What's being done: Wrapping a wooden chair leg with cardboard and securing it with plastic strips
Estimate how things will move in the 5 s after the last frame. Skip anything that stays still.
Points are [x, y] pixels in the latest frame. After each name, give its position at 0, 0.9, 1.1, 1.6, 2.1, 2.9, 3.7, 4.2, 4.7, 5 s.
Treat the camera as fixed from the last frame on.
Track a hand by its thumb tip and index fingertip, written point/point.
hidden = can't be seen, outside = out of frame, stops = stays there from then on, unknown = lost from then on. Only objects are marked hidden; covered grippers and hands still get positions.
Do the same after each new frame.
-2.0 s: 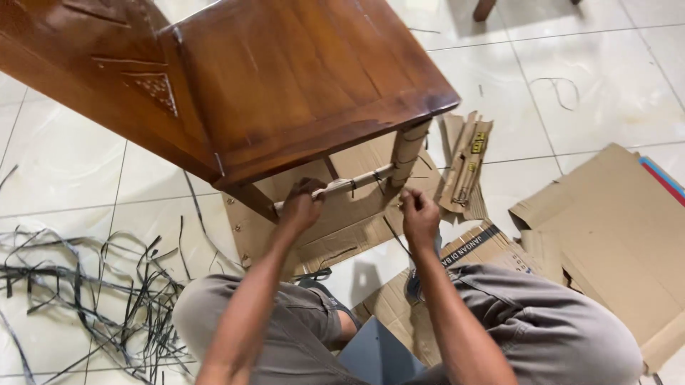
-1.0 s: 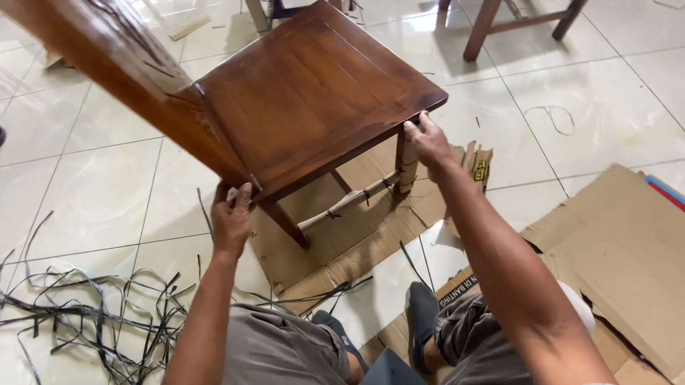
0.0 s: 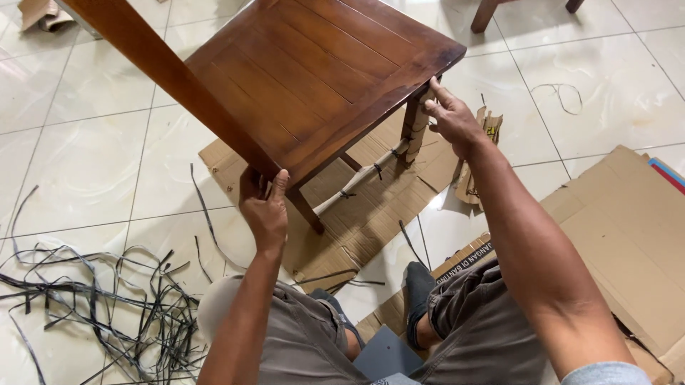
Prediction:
plain rolled cardboard sleeve: hidden hidden hidden hidden [483, 159] [484, 198] [496, 204] [474, 211] [468, 206] [463, 197]
cardboard strip with yellow print: [478, 158] [478, 158] [478, 158] [501, 116] [505, 138] hidden hidden hidden hidden [483, 215]
flat plain cardboard strip: [459, 130] [459, 130] [459, 130] [459, 130] [472, 135] [474, 167] stops
left hand: [286, 173]/[261, 162] [446, 229]/[443, 212] [444, 235]/[444, 221] [453, 220]/[453, 209] [465, 218]/[464, 205] [459, 235]/[450, 214] [443, 236]/[451, 204] [454, 241]/[442, 222] [448, 233]/[443, 222] [441, 229]/[436, 215]
right hand: [428, 103]/[435, 77] [442, 204]/[441, 198] [462, 214]/[464, 210] [475, 180]/[499, 180] [482, 203]/[496, 192] [447, 255]/[446, 249] [493, 218]/[477, 222] [462, 229]/[459, 233] [442, 241]/[455, 228] [461, 237]/[481, 224]

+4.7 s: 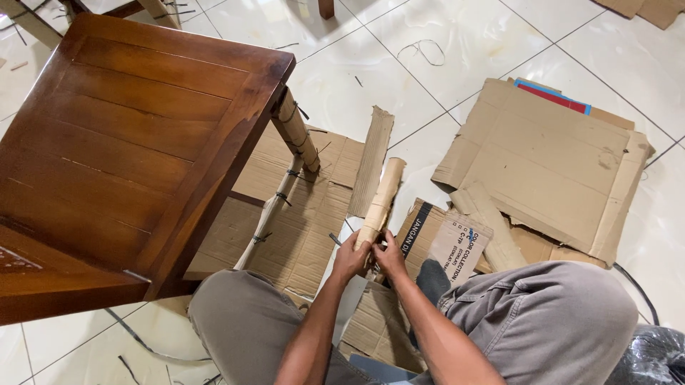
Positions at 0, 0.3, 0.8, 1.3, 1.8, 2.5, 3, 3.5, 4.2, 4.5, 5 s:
wooden chair: [123, 176] [123, 176] [123, 176] [123, 176] [123, 176] [123, 176] [123, 176] [123, 176] [171, 147] [169, 141] [162, 134]
plain rolled cardboard sleeve: [381, 203] [371, 200] [372, 194] [300, 235] [212, 308] [204, 284] [206, 282] [209, 274] [215, 274] [210, 257] [202, 243]
cardboard strip with yellow print: hidden [399, 205] [391, 191] [378, 215] stops
left hand: [371, 240]/[364, 228] [362, 240]/[355, 226] [359, 255]/[342, 229] [308, 270]/[279, 254] [236, 305]/[178, 307] [234, 272]/[197, 260] [224, 279]/[206, 258] [233, 270]/[213, 257] [241, 261]/[210, 255] [244, 239]/[215, 237] [232, 231]/[209, 233]
right hand: [372, 245]/[379, 227] [384, 238]/[398, 217] [377, 216]/[379, 212] [314, 268]/[305, 243] [234, 314]/[236, 293] [233, 287]/[226, 272] [234, 295]/[230, 274] [242, 287]/[231, 260] [183, 251]/[214, 196] [176, 215]/[218, 163] [168, 195]/[209, 140]

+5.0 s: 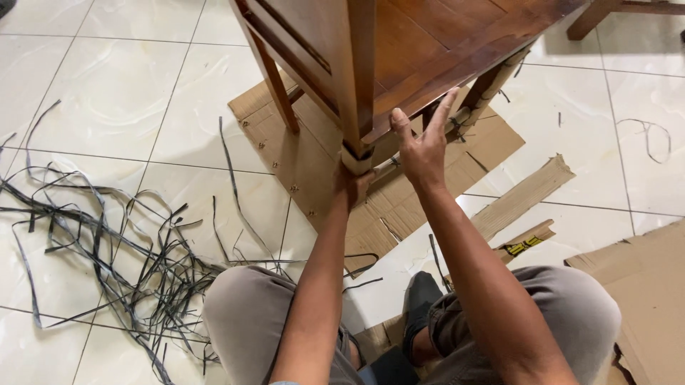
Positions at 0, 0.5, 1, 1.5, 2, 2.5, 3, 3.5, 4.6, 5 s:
wooden chair: [391, 53] [368, 57] [359, 67] [366, 102] stops
plain rolled cardboard sleeve: [356, 164] [374, 182] [377, 192] [372, 202] stops
left hand: [382, 170]/[359, 158] [398, 181]/[373, 168] [400, 195]/[373, 181] [378, 220]/[350, 181] [303, 253]/[297, 249] [278, 284]/[276, 279] [240, 313]/[226, 310] [246, 318]/[248, 319] [177, 302]/[175, 300] [216, 278]/[210, 276]
right hand: [394, 110]/[456, 85] [411, 125]/[461, 89] [446, 151]/[441, 144] [395, 233]/[398, 233] [339, 279]/[339, 266] [322, 285]/[322, 279] [324, 286]/[324, 282] [321, 285]/[322, 280] [305, 273]/[305, 271] [242, 293]/[234, 261]

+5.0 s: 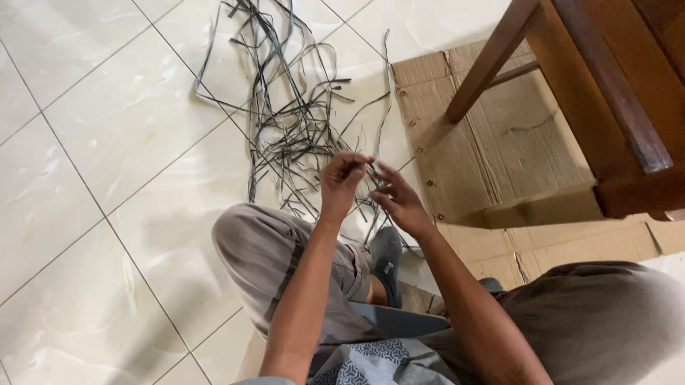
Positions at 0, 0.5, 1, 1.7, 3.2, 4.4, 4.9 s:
black plastic tie strip: hidden hidden [323, 197] [351, 173] [479, 219] [564, 218] [551, 213]
left hand: [366, 169]/[364, 163] [283, 111]/[281, 113] [338, 211]/[336, 205] [353, 173]/[351, 170] [475, 207]/[477, 190] [559, 213]/[539, 176] [564, 216]/[574, 173]
right hand: [371, 195]/[378, 165] [397, 207]/[390, 215] [409, 211]/[417, 208] [399, 192]/[405, 185] [506, 202]/[504, 214] [575, 219]/[573, 213] [546, 211]/[558, 224]

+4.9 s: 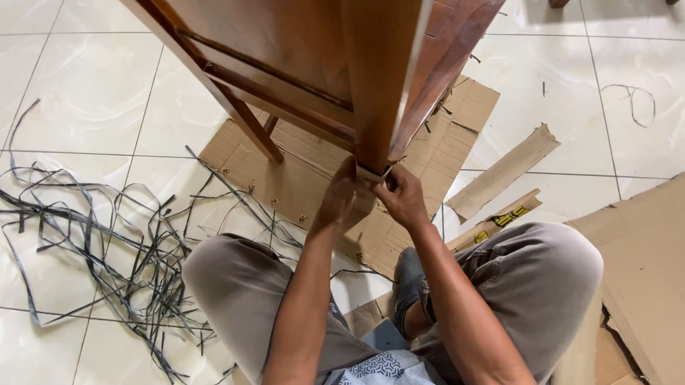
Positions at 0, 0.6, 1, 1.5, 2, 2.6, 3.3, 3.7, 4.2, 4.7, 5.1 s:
black plastic tie strip: [375, 184] [347, 175] [363, 181] [370, 184] [367, 191] [370, 192] [375, 196] [383, 197] [378, 192] [371, 192] [369, 189]
left hand: [378, 183]/[368, 146] [355, 164]/[353, 167] [352, 181]/[354, 181] [365, 187]/[365, 185] [369, 193]/[365, 194] [370, 195]/[371, 198] [374, 205]/[372, 201] [383, 198]/[380, 196] [379, 197]/[379, 198] [369, 201]/[368, 202] [363, 196]/[366, 189]
right hand: [371, 185]/[384, 188] [375, 184]/[378, 179] [376, 182]/[385, 165] [379, 181]/[386, 168] [370, 207]/[367, 205] [383, 188]/[381, 190] [380, 199]/[382, 198] [394, 208]/[394, 205] [388, 192]/[387, 188] [379, 192]/[376, 192] [377, 194]/[378, 194]

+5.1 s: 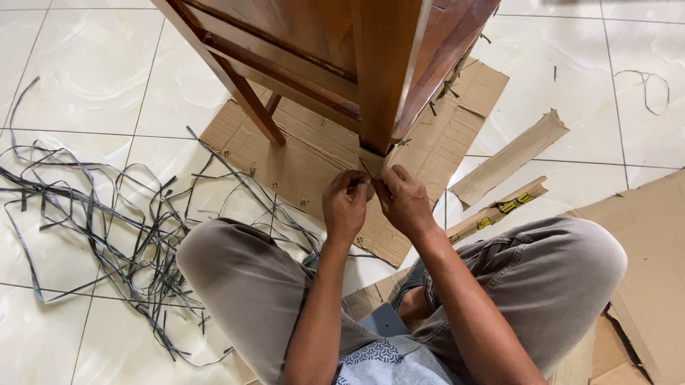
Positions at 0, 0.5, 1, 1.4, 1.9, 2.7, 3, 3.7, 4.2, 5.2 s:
black plastic tie strip: [370, 178] [376, 174] [374, 177] [378, 178] [378, 167] [380, 173] [380, 170] [376, 175] [377, 174] [385, 169]
left hand: [364, 184]/[367, 177] [352, 168]/[368, 163] [371, 185]/[370, 177] [378, 182]/[376, 182] [366, 178]/[364, 177] [368, 184]/[373, 184] [364, 191]/[375, 187] [367, 191]/[379, 186] [371, 180]/[381, 169] [377, 170]/[380, 171]
right hand: [379, 183]/[379, 183] [384, 173]/[380, 180] [380, 185]/[380, 181] [391, 183]/[390, 179] [399, 163]/[401, 161] [399, 170]/[390, 173] [401, 171]/[391, 166] [383, 182]/[376, 173] [382, 177]/[380, 174] [388, 173]/[391, 172]

